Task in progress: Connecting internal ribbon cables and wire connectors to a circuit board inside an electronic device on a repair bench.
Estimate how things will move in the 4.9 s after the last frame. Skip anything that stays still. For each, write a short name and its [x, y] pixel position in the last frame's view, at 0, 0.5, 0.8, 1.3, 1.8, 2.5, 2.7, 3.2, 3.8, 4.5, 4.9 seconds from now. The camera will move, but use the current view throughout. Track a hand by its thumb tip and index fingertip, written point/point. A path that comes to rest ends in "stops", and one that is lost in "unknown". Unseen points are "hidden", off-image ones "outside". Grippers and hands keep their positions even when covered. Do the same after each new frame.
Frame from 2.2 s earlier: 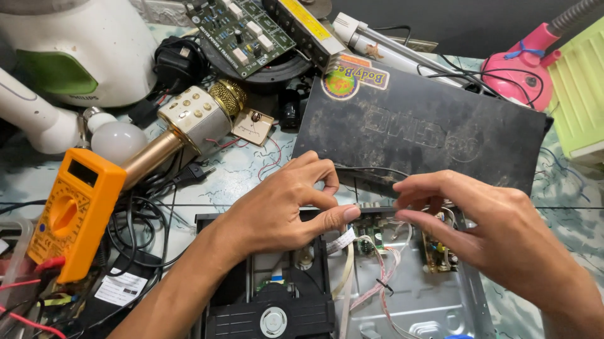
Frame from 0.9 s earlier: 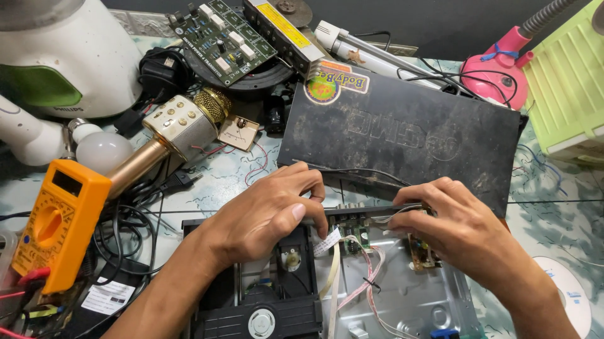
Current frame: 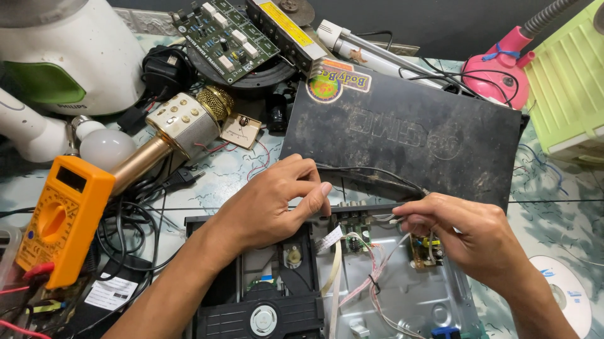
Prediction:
left hand: [327, 191]/[326, 218] [328, 191]/[327, 217] [330, 192]/[327, 217] [330, 192]/[327, 217] [330, 193]/[327, 218] [338, 217]/[330, 218] [342, 223]/[337, 220] [360, 257]/[355, 253] [361, 254]/[335, 257] stops
right hand: [413, 220]/[398, 215] [385, 252]/[384, 242] [380, 265]/[382, 246] [378, 257]/[382, 244] [381, 251]/[379, 243] [381, 258]/[379, 249] [380, 257]/[379, 251] [394, 254]/[391, 262] [378, 255]/[374, 248] [372, 254]/[378, 251] [368, 256]/[374, 250]

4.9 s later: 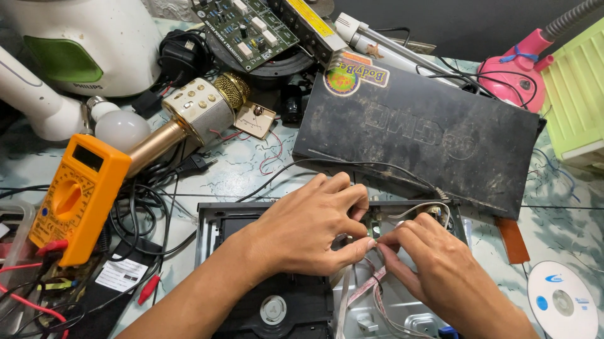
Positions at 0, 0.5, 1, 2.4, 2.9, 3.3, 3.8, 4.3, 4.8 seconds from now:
gray-white cable with white connector: [420, 204] [420, 204] [420, 204] [420, 204] [420, 204] [420, 204] [408, 219] [401, 221] [389, 221]
right hand: [379, 252]/[385, 247] [375, 252]/[382, 248] [393, 246]/[389, 233] [385, 254]/[392, 255] [389, 251]/[392, 249] [396, 250]/[386, 246] [401, 230]/[396, 229] [400, 228]/[402, 225] [396, 228]/[391, 221]

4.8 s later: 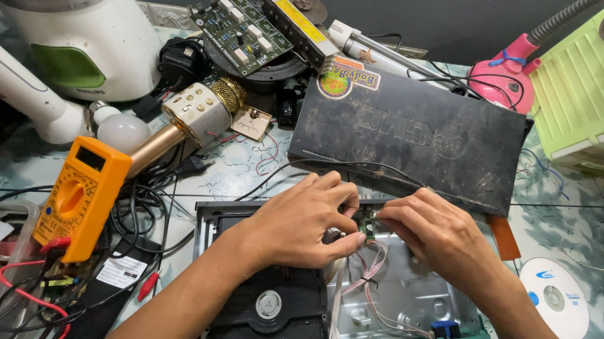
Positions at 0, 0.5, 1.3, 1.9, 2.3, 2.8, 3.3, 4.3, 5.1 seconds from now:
gray-white cable with white connector: [377, 216] [375, 212] [370, 221] [371, 220] [372, 233] [386, 236] [385, 230] [379, 224] [351, 205]
left hand: [365, 243]/[344, 246] [351, 200]/[356, 202] [361, 225]/[359, 220] [337, 236]/[331, 202] [333, 238]/[340, 196] [339, 234]/[347, 218] [335, 241]/[331, 223] [333, 238]/[329, 225] [334, 244]/[334, 225]
right hand: [386, 225]/[381, 217] [378, 220]/[375, 203] [374, 229]/[368, 218] [378, 226]/[371, 220] [382, 230]/[373, 225] [390, 228]/[384, 231] [384, 222]/[383, 227] [384, 222]/[381, 219] [365, 219]/[355, 202]

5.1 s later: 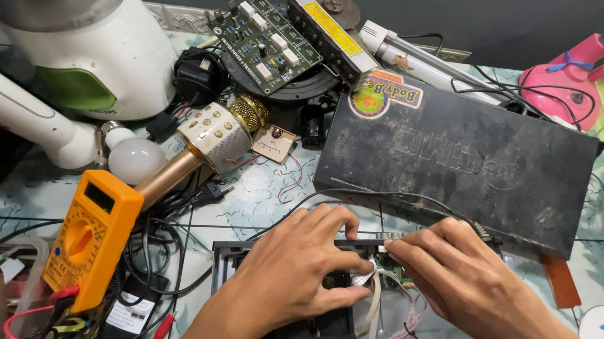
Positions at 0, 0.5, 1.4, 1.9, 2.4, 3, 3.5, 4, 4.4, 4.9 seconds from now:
gray-white cable with white connector: [387, 248] [377, 245] [368, 260] [368, 259] [370, 258] [390, 256] [372, 255] hidden hidden hidden
left hand: [368, 297]/[367, 272] [366, 297]/[362, 273] [366, 296]/[362, 274] [365, 298]/[359, 274] [364, 300]/[361, 274] [366, 300]/[360, 275] [364, 301]/[359, 276] stops
right hand: [403, 266]/[392, 245] [385, 253]/[387, 247] [382, 253]/[389, 260] [382, 260]/[381, 251] [403, 251]/[383, 247] [392, 265]/[376, 245] [393, 277]/[385, 249] [399, 269]/[376, 241] [399, 278]/[381, 243] [406, 266]/[379, 240]

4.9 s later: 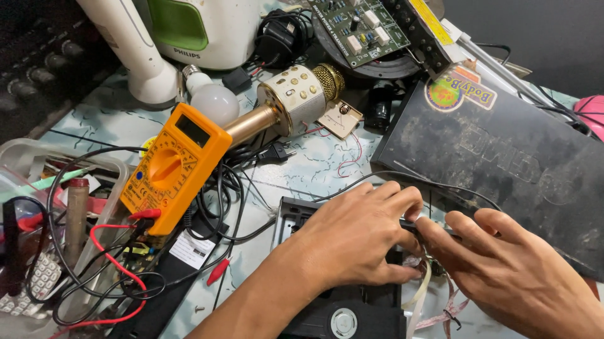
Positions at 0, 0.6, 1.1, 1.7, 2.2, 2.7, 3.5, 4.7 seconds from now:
pink-white wire bundle with orange connector: [449, 312] [449, 312] [449, 312] [449, 312] [449, 312] [459, 309] [462, 309] [456, 307]
left hand: [419, 276]/[406, 258] [420, 279]/[401, 252] [419, 276]/[413, 256] [417, 275]/[417, 254] [419, 275]/[418, 254] [419, 277]/[418, 254] [421, 275]/[421, 254] [419, 264]/[427, 249]
right hand: [455, 256]/[430, 229] [440, 250]/[418, 233] [495, 265]/[486, 249] [508, 327]/[486, 304] outside outside [438, 329]/[445, 323] [452, 312]/[413, 285]

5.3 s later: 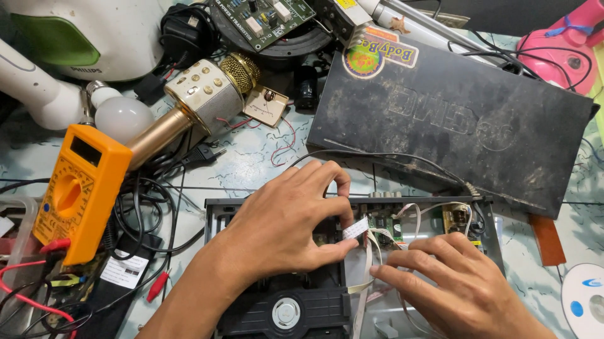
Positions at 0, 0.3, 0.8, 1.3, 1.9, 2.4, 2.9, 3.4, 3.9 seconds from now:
left hand: [356, 245]/[341, 226] [356, 245]/[351, 217] [361, 254]/[360, 234] [328, 207]/[322, 198] [318, 211]/[313, 206] stops
right hand: [402, 281]/[377, 267] [400, 294]/[372, 273] [428, 229]/[417, 202] [428, 227]/[411, 214] [470, 197]/[459, 192] [487, 203]/[481, 193] [467, 215]/[478, 210] [486, 212]/[491, 214] [483, 212]/[462, 198]

